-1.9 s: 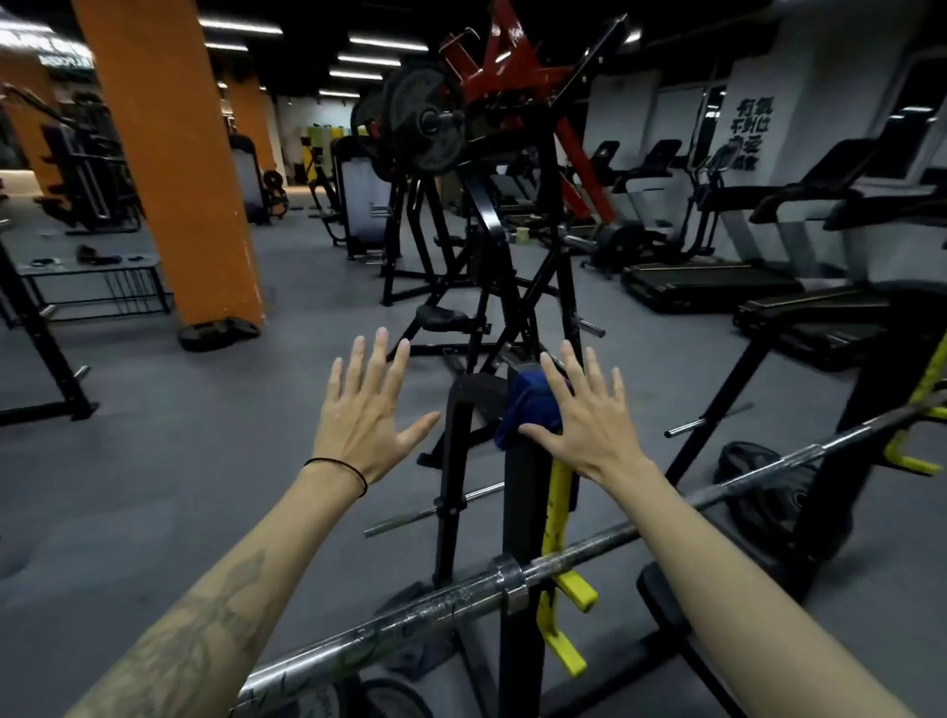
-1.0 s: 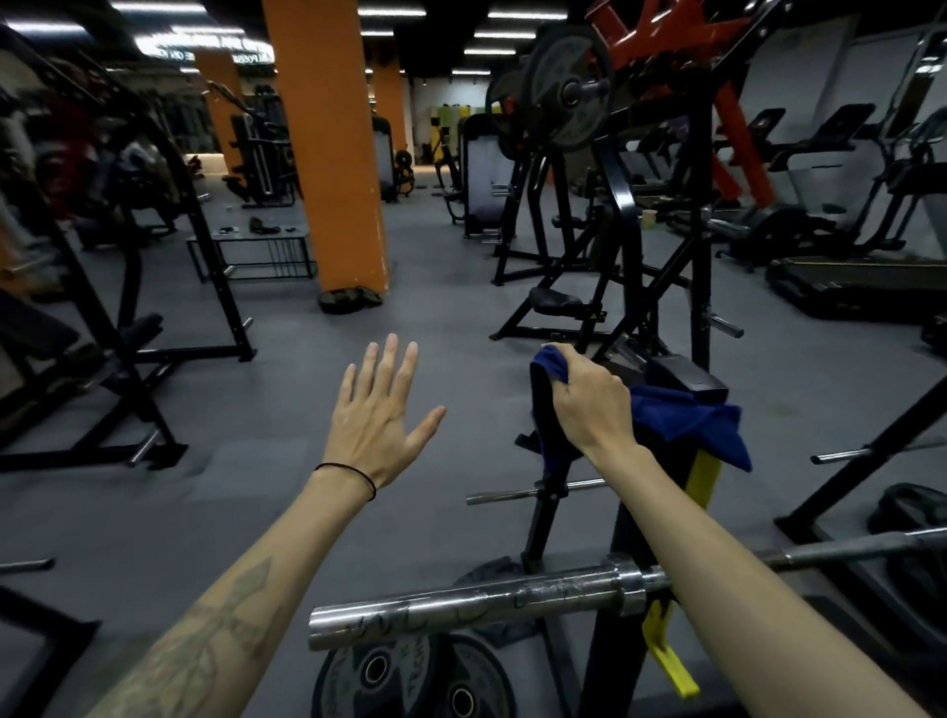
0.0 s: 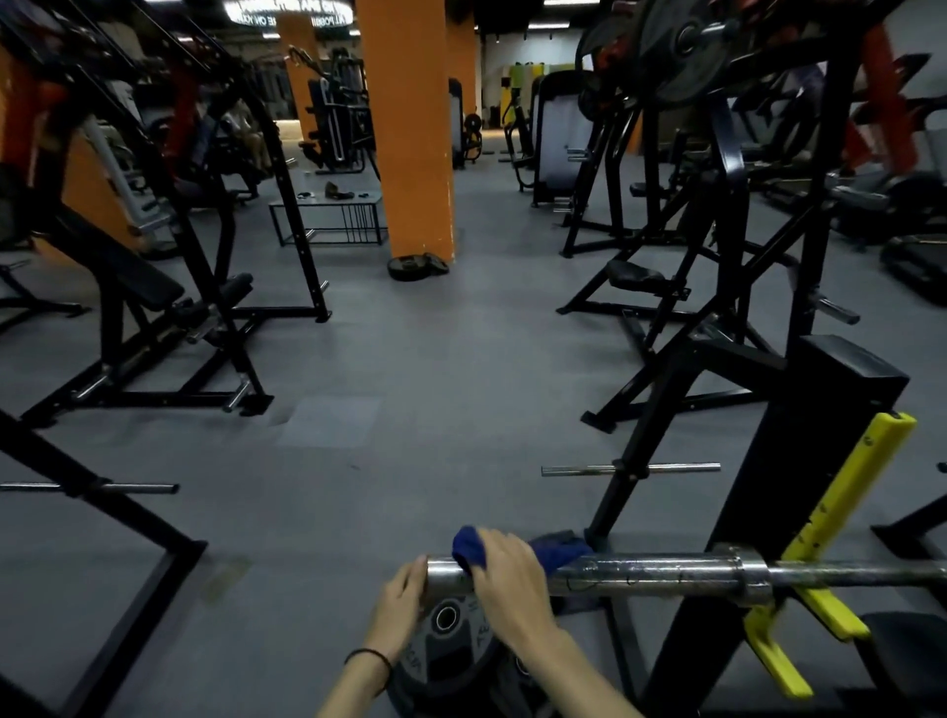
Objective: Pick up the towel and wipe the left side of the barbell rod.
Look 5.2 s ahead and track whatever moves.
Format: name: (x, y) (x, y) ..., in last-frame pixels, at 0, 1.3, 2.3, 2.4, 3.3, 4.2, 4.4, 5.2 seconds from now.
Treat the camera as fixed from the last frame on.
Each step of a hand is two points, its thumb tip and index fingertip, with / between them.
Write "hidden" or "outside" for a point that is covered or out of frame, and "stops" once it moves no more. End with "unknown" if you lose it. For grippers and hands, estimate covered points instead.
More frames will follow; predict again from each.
blue towel: (525, 551) (500, 571) (525, 578) (531, 581) (489, 556) (467, 564) (532, 568) (528, 573)
left hand: (426, 559)/(439, 574) (424, 553)/(441, 564) (431, 547)/(437, 565) (431, 546)/(439, 563) (428, 536)/(435, 567) (430, 535)/(445, 557) (426, 539)/(436, 575) (434, 534)/(446, 569)
right hand: (477, 551)/(471, 546) (427, 629)/(437, 561) (501, 629)/(498, 550) (472, 632)/(483, 551) (447, 640)/(432, 561) (464, 606)/(466, 551) (478, 586)/(505, 541) (504, 597)/(532, 547)

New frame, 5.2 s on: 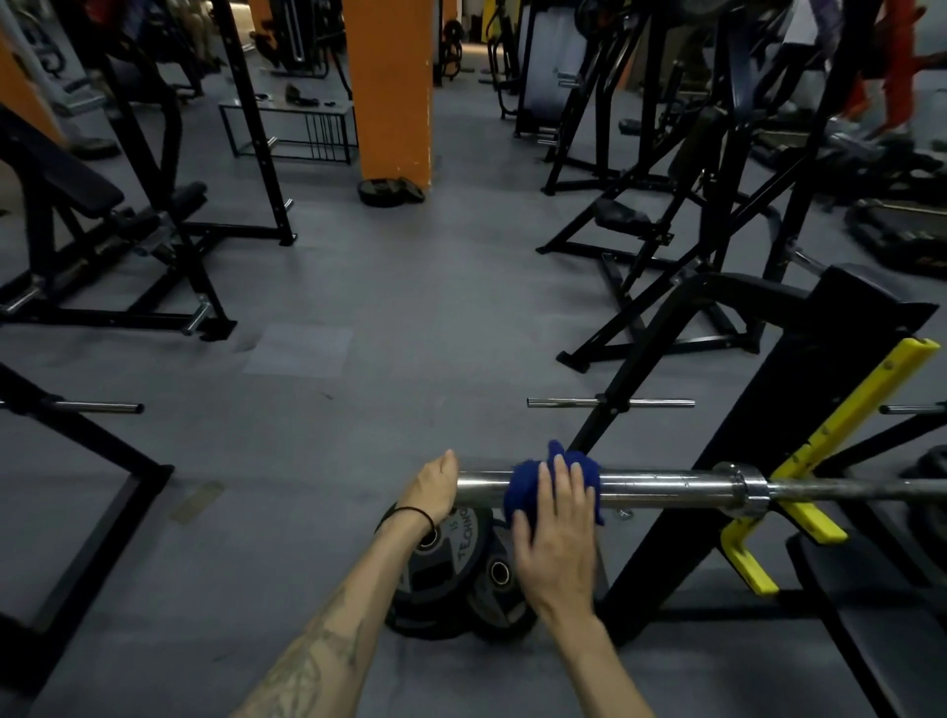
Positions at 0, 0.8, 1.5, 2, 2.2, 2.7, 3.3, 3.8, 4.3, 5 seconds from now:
blue towel: (550, 486) (557, 486) (508, 481) (550, 480) (528, 480) (515, 480) (581, 484) (536, 481) (573, 487) (578, 483)
left hand: (447, 451)/(459, 484) (458, 452)/(452, 476) (465, 459)/(464, 484) (470, 450)/(462, 475) (462, 444)/(446, 475) (474, 459)/(465, 479) (470, 432)/(451, 479) (489, 469)/(479, 481) (481, 449)/(471, 480) (485, 456)/(472, 471)
right hand: (523, 508)/(552, 463) (521, 523)/(556, 473) (508, 534)/(511, 482) (548, 514)/(564, 466) (477, 520)/(500, 467) (514, 530)/(519, 479) (521, 513)/(557, 469) (497, 532)/(513, 476) (560, 513)/(583, 467) (549, 513)/(579, 472)

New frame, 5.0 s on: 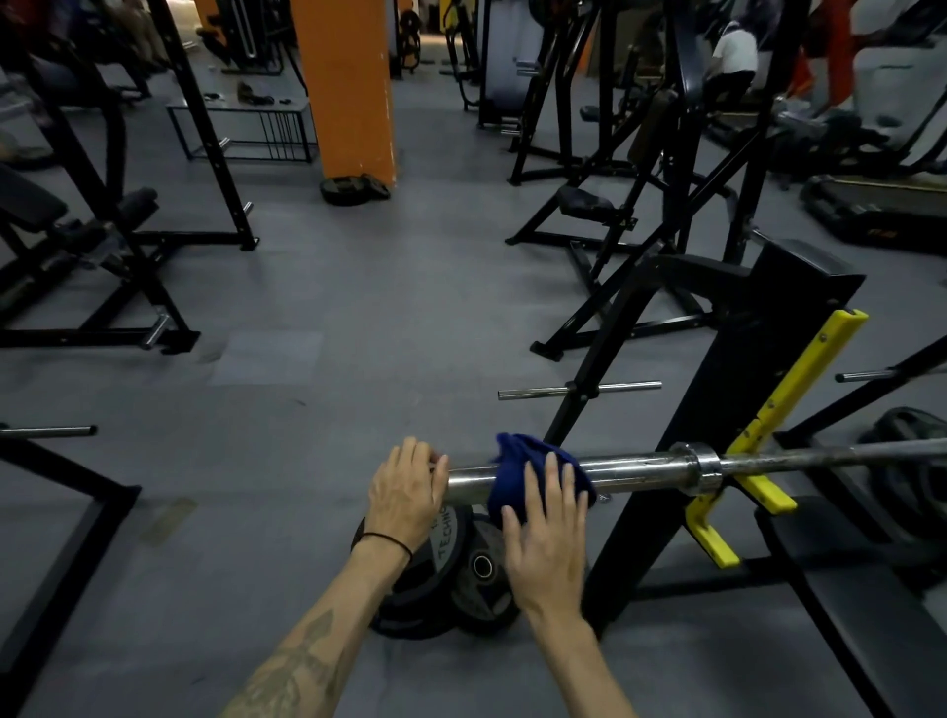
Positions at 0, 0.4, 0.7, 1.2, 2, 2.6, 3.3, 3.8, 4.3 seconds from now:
blue towel: (534, 474) (540, 477) (544, 476) (499, 476) (536, 476) (514, 471) (513, 456) (544, 473) (545, 476)
left hand: (440, 454)/(428, 470) (444, 444)/(434, 475) (453, 478)/(445, 455) (454, 477)/(446, 459) (477, 474)/(462, 443) (477, 466)/(462, 449) (476, 473)/(460, 443) (479, 460)/(459, 439) (494, 459)/(470, 444)
right hand: (506, 506)/(535, 462) (497, 499)/(527, 456) (511, 506)/(543, 462) (456, 538)/(474, 481) (520, 523)/(544, 475) (512, 538)/(523, 484) (491, 558)/(501, 496) (538, 528)/(553, 474) (504, 539)/(527, 479)

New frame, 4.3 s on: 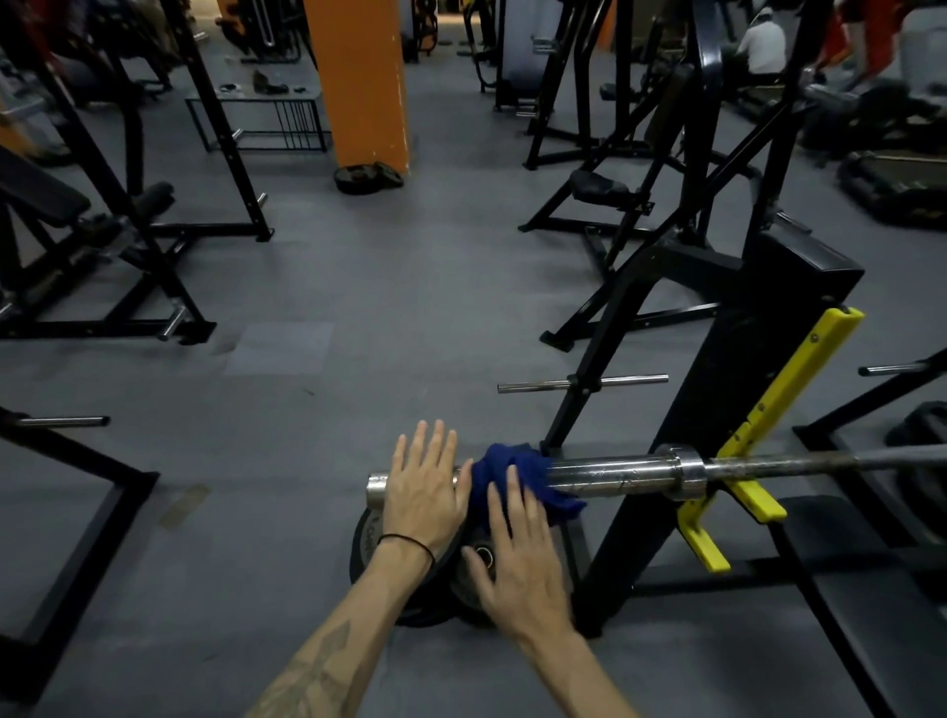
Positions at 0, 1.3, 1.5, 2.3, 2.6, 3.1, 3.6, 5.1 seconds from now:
blue towel: (518, 480) (513, 476) (522, 480) (532, 476) (534, 480) (531, 476) (534, 475) (547, 480)
left hand: (466, 461)/(447, 444) (465, 442)/(446, 420) (464, 440)/(449, 429) (476, 441)/(455, 421) (474, 440)/(454, 423) (486, 454)/(467, 446) (488, 438)/(467, 415) (495, 435)/(475, 426)
right hand: (473, 543)/(499, 482) (493, 537)/(508, 479) (476, 541)/(502, 481) (519, 531)/(539, 476) (523, 533)/(546, 479) (515, 540)/(533, 484) (486, 544)/(512, 484) (541, 523)/(566, 472)

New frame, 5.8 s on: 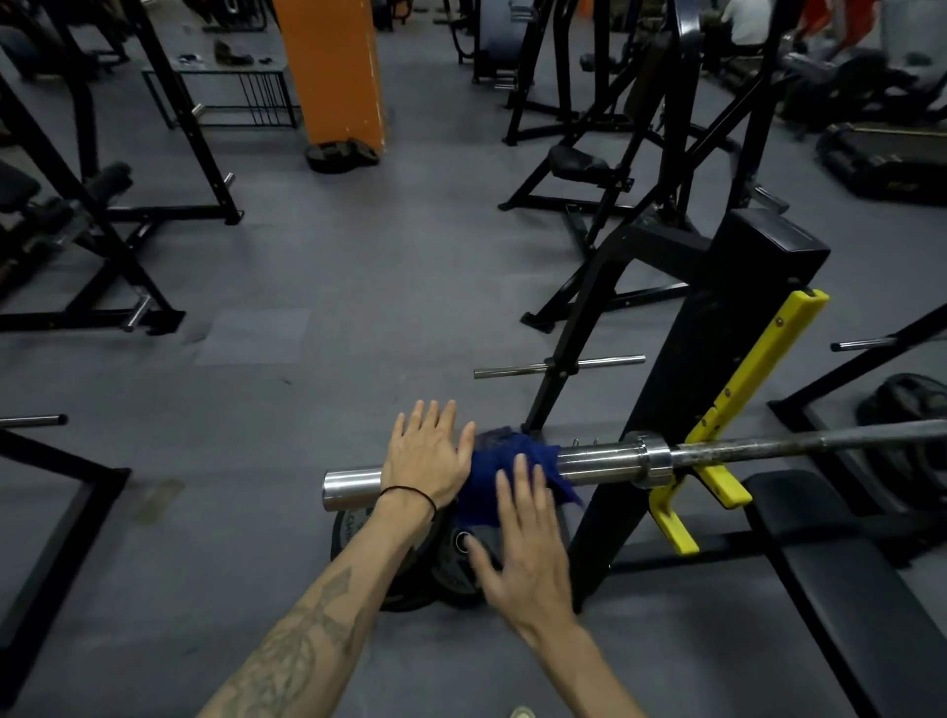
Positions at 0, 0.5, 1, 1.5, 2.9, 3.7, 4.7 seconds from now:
blue towel: (511, 475) (523, 475) (509, 469) (529, 470) (527, 465) (541, 467) (558, 468)
left hand: (468, 425)/(448, 398) (470, 448)/(453, 451) (474, 429)/(454, 413) (481, 438)/(468, 433) (487, 447)/(468, 433) (497, 437)/(471, 415) (510, 441)/(478, 416)
right hand: (470, 532)/(507, 469) (513, 522)/(546, 464) (475, 542)/(501, 476) (494, 531)/(533, 472) (488, 524)/(508, 465) (508, 513)/(543, 460) (507, 517)/(542, 460)

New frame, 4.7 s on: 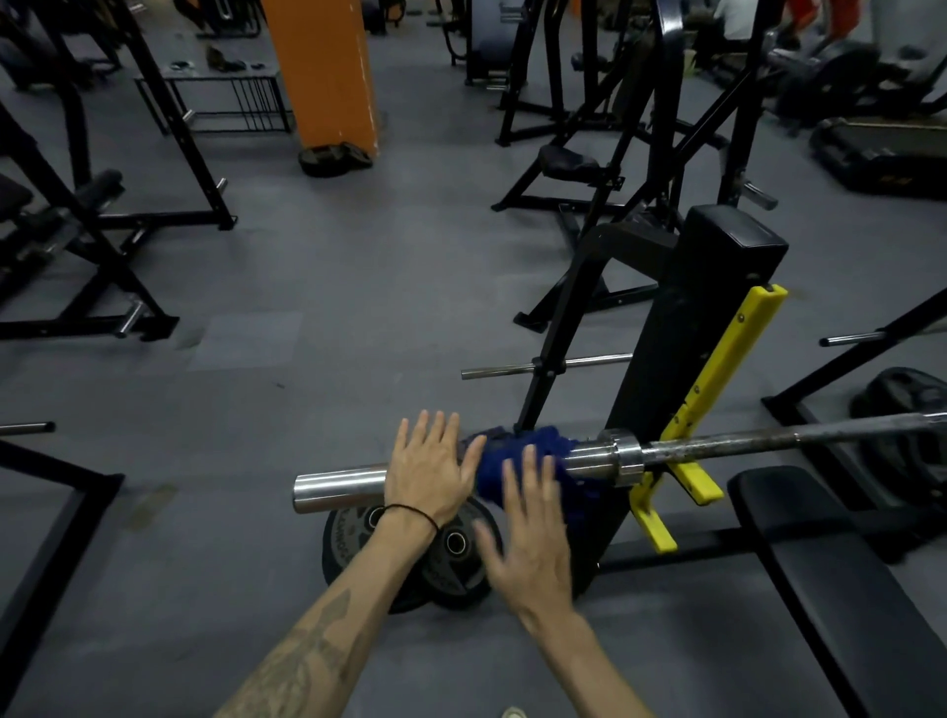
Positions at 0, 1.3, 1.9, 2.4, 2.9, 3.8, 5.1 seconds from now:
blue towel: (528, 468) (507, 468) (528, 461) (526, 465) (526, 468) (531, 465) (536, 464)
left hand: (479, 442)/(452, 417) (470, 408)/(451, 400) (492, 444)/(473, 422) (496, 435)/(469, 414) (480, 400)/(465, 404) (499, 413)/(478, 422) (497, 429)/(473, 406)
right hand: (477, 518)/(512, 459) (465, 530)/(491, 462) (479, 537)/(506, 472) (488, 517)/(523, 461) (514, 515)/(544, 461) (485, 529)/(515, 470) (528, 482)/(550, 436)

